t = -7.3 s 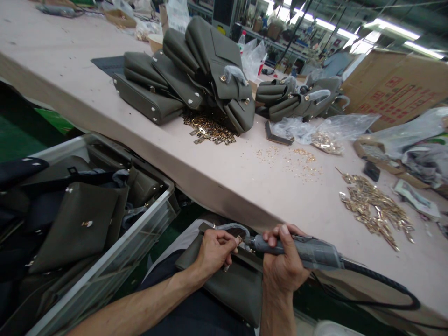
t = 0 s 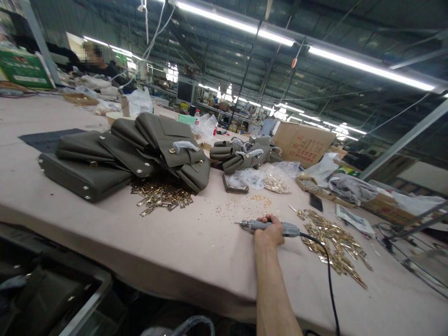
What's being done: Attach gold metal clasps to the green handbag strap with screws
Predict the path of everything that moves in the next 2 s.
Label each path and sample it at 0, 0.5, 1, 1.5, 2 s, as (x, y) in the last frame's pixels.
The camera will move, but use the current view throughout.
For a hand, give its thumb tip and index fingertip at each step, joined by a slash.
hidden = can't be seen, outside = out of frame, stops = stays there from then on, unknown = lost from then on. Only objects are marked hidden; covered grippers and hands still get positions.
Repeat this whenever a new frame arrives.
grey corded electric screwdriver: (271, 228) (271, 228) (286, 251) outside outside
right hand: (270, 216)/(274, 222) (270, 216)/(274, 223) (286, 235)/(290, 240) (268, 334)/(273, 333) outside/(263, 335)

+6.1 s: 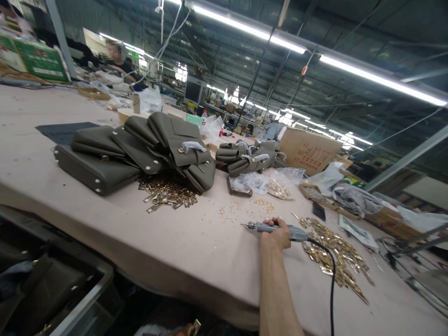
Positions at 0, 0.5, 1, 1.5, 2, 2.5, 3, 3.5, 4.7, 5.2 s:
grey corded electric screwdriver: (277, 231) (277, 230) (292, 252) outside outside outside outside outside outside outside
gold metal clasp: hidden hidden (193, 333) outside outside outside outside outside outside hidden
right hand: (277, 219)/(281, 226) (278, 218)/(282, 226) (292, 236)/(295, 240) (250, 326)/(254, 330) (239, 323)/(241, 328) (236, 321)/(238, 329) (236, 323)/(238, 329) (234, 325)/(237, 330) (214, 326)/(218, 327) outside/(190, 328)

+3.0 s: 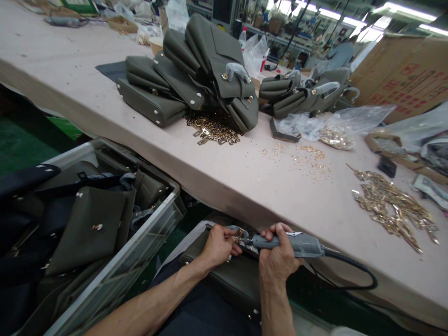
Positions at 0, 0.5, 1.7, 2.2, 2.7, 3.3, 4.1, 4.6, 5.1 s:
grey corded electric screwdriver: (284, 245) (282, 244) (274, 241) (255, 226) (259, 225) (270, 227) (262, 233) stops
olive green handbag: (228, 273) (228, 274) (228, 275) (229, 278) (231, 281) stops
left hand: (234, 239)/(242, 236) (235, 239)/(241, 235) (235, 240)/(243, 238) (233, 244)/(241, 245) (239, 250)/(242, 251) (241, 246)/(246, 249) (246, 248)/(248, 247) (240, 249)/(244, 251) (242, 244)/(243, 244)
right hand: (280, 224)/(281, 228) (278, 224)/(280, 229) (263, 221)/(264, 223) (239, 221)/(243, 218) (240, 221)/(243, 218) (251, 221)/(253, 218) (242, 232)/(242, 229) (244, 230)/(245, 227) (244, 230)/(245, 226)

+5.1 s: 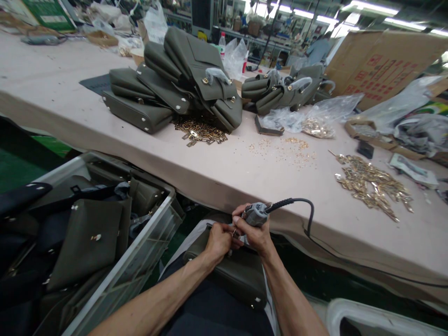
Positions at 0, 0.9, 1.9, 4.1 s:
grey corded electric screwdriver: (253, 216) (248, 223) (251, 225) hidden
olive green handbag: (230, 271) (229, 271) (229, 275) (234, 254)
right hand: (235, 218)/(236, 215) (231, 226)/(231, 224) (232, 230)/(231, 228) unknown

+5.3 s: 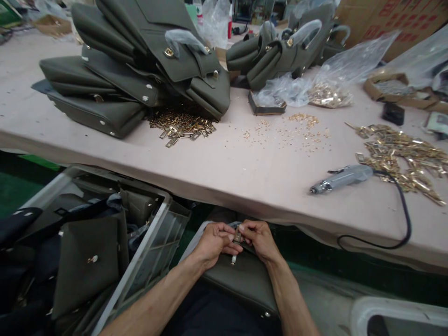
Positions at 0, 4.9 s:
grey corded electric screwdriver: (343, 178) outside
olive green handbag: (239, 277) (246, 285)
gold metal clasp: (238, 237) (247, 241)
left hand: (238, 237)/(233, 233) (251, 254)/(250, 253)
right hand: (239, 227)/(239, 236) outside/(440, 186)

